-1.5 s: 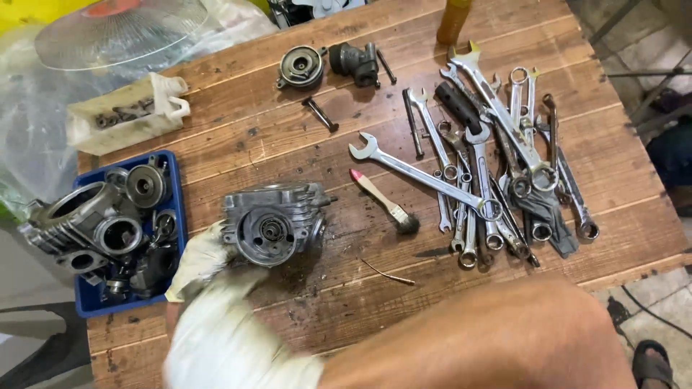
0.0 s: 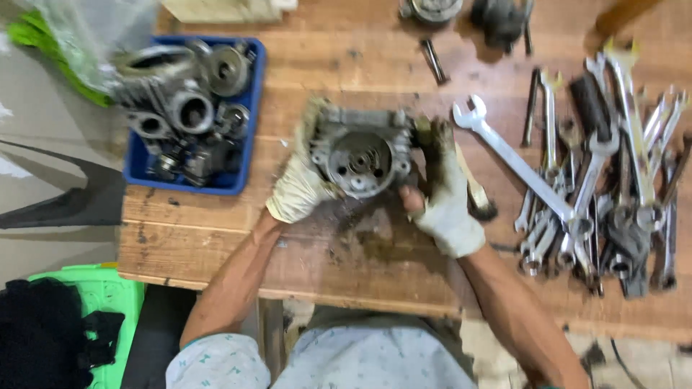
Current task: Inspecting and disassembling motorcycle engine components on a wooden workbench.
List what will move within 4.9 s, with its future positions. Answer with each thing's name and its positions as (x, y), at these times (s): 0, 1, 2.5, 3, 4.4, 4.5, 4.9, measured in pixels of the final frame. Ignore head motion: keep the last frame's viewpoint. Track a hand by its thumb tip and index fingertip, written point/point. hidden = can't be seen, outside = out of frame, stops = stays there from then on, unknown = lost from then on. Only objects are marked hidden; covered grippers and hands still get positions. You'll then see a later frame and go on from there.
grey finned cylinder head: (360, 153) (354, 150) (369, 163) (378, 163) (330, 138) (333, 130) (335, 126)
left hand: (349, 198)/(303, 99) (345, 196)/(303, 113) (321, 162)/(301, 122) (355, 201)/(331, 137) (298, 134)/(293, 110) (298, 132)/(294, 110) (301, 123)/(295, 105)
right hand: (402, 190)/(449, 120) (474, 276)/(466, 226) (396, 148)/(425, 97) (410, 168)/(426, 128) (295, 61)/(335, 90) (329, 58)/(341, 50) (411, 132)/(410, 111)

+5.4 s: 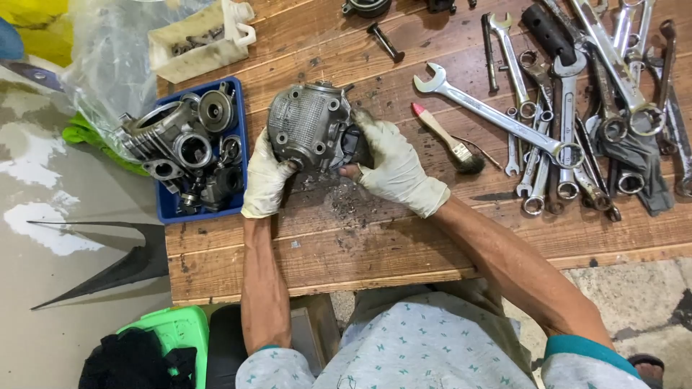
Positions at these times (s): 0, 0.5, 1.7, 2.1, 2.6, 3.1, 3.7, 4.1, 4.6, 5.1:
grey finned cylinder head: (311, 128) (315, 128) (321, 134) (315, 137) (288, 129) (287, 128) (309, 138) (343, 156) (348, 156) (351, 155)
black intake manifold elbow: (441, 5) (441, 5) (441, 5) (441, 5) (441, 5) (441, 5) (441, 5) (441, 5) (441, 5) outside
left hand: (308, 154)/(283, 121) (321, 169)/(295, 130) (332, 170)/(283, 124) (317, 147)/(302, 134) (278, 137)/(266, 132) (279, 132)/(241, 96) (299, 147)/(266, 114) (337, 166)/(302, 130) (332, 161)/(301, 127) (325, 134)/(301, 101)
right hand: (343, 170)/(357, 114) (348, 152)/(361, 103) (352, 146)/(363, 93) (337, 124)/(353, 70) (288, 113)/(309, 61) (302, 115)/(323, 67) (322, 134)/(335, 86) (370, 161)/(381, 112) (417, 30)/outside (422, 13)/outside

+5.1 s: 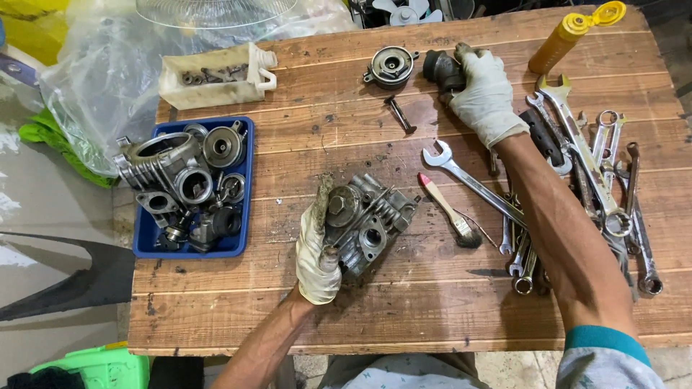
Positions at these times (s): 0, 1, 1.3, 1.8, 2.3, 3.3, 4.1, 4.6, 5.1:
grey finned cylinder head: (365, 223) (356, 247) (350, 263) (351, 270) (353, 261) (357, 268) stops
black intake manifold elbow: (444, 69) (415, 209) (388, 230) (380, 238) (392, 232) (386, 229) (348, 238) (357, 256) (354, 269)
left hand: (343, 199)/(323, 164) (348, 225)/(332, 188) (344, 230)/(329, 192) (336, 223)/(327, 190) (334, 214)/(326, 184) (352, 259)/(302, 189) (341, 249)/(311, 200) (356, 287)/(327, 242) (377, 311)/(332, 225)
right hand: (439, 102)/(456, 52) (421, 226)/(444, 192) (397, 256)/(413, 218) (387, 278)/(410, 219) (397, 271)/(422, 211) (400, 246)/(418, 202) (385, 277)/(412, 213) (362, 269)/(371, 218) (370, 273)/(365, 184)

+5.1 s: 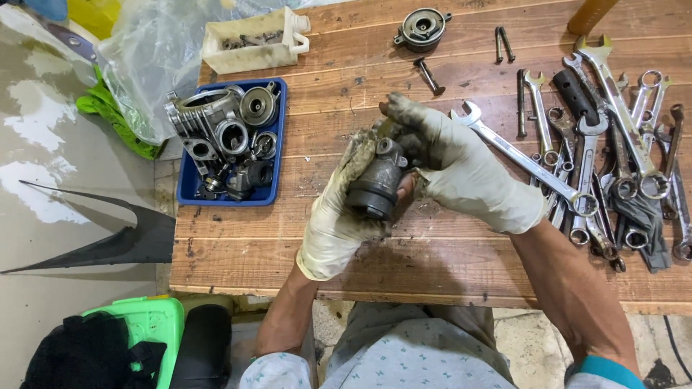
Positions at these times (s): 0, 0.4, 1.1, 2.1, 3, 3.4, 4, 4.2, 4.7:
grey finned cylinder head: (391, 146) (391, 146) (416, 156) (411, 161) (412, 159) (420, 156) (415, 167) (417, 162) (402, 158)
black intake manifold elbow: (378, 182) (390, 182) (386, 194) (371, 195) stops
left hand: (399, 215)/(360, 139) (420, 197)/(367, 165) (400, 190)/(373, 164) (367, 177)/(358, 155) (376, 178)/(368, 155) (383, 184)/(376, 161) (386, 181)/(380, 159) (387, 183)/(377, 157) (385, 187)/(371, 163)
right hand: (394, 188)/(392, 99) (396, 171)/(389, 123) (398, 201)/(418, 132) (407, 200)/(429, 160) (404, 202)/(432, 158) (425, 217)/(440, 152) (529, 79)/(519, 52) (523, 65)/(519, 56) (514, 52)/(512, 41)

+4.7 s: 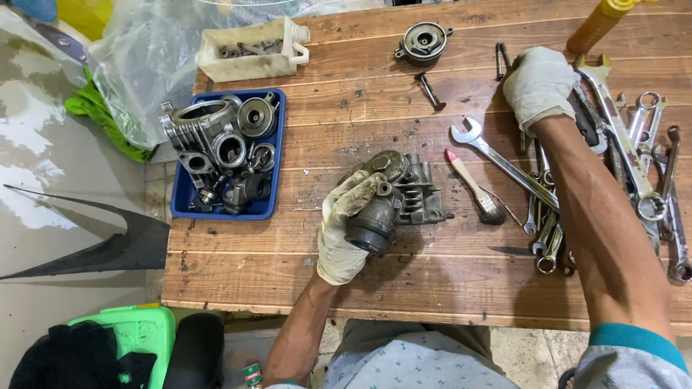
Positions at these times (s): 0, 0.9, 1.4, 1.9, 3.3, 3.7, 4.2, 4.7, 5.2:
grey finned cylinder head: (407, 190) (403, 190) (398, 199) (400, 205) (383, 221) (386, 223) (389, 226) (393, 228) (397, 225)
black intake manifold elbow: (375, 219) (374, 221) (372, 222) (372, 222) (360, 227) (357, 226) (362, 229) (365, 227) (370, 229)
long dark bolt: (507, 59) (490, 57) (374, 181) (349, 208) hidden hidden hidden hidden hidden
left hand: (385, 209)/(372, 186) (386, 210)/(372, 189) (388, 211)/(378, 184) (384, 210)/(369, 186) (360, 192)/(368, 195) (370, 205)/(366, 193) (370, 214)/(350, 188) (345, 196)/(360, 191) (350, 196)/(360, 201)
right hand: (514, 72)/(512, 61) (546, 51)/(533, 34) (405, 139)/(401, 122) (381, 163)/(363, 148) (392, 176)/(381, 178) (391, 170)/(385, 173) (393, 171)/(390, 179) (392, 183)/(380, 185) (370, 189)/(370, 162)

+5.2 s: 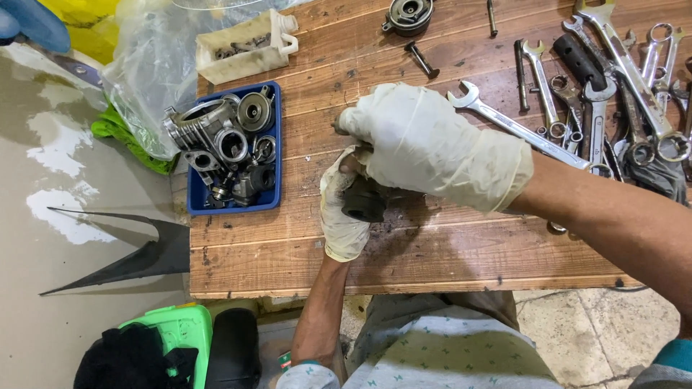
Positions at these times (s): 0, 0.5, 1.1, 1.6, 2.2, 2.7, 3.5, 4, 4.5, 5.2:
grey finned cylinder head: (391, 193) (392, 193) (393, 189) (394, 190) (393, 189) (396, 188) (392, 186) stops
left hand: (341, 171)/(352, 174) (348, 166)/(364, 151) (360, 174)/(364, 172) (351, 166)/(365, 157) (346, 166)/(363, 175) (343, 163)/(361, 169) (336, 165)/(352, 165) (333, 166)/(348, 163) (329, 165)/(344, 159) (331, 164)/(347, 146)
right hand: (356, 160)/(354, 133) (372, 156)/(337, 133) (354, 165)/(345, 136) (366, 154)/(349, 134) (357, 158)/(348, 135) (363, 159)/(344, 126) (370, 162)/(345, 132) (347, 166)/(347, 140) (360, 156)/(342, 134) (371, 166)/(346, 131)

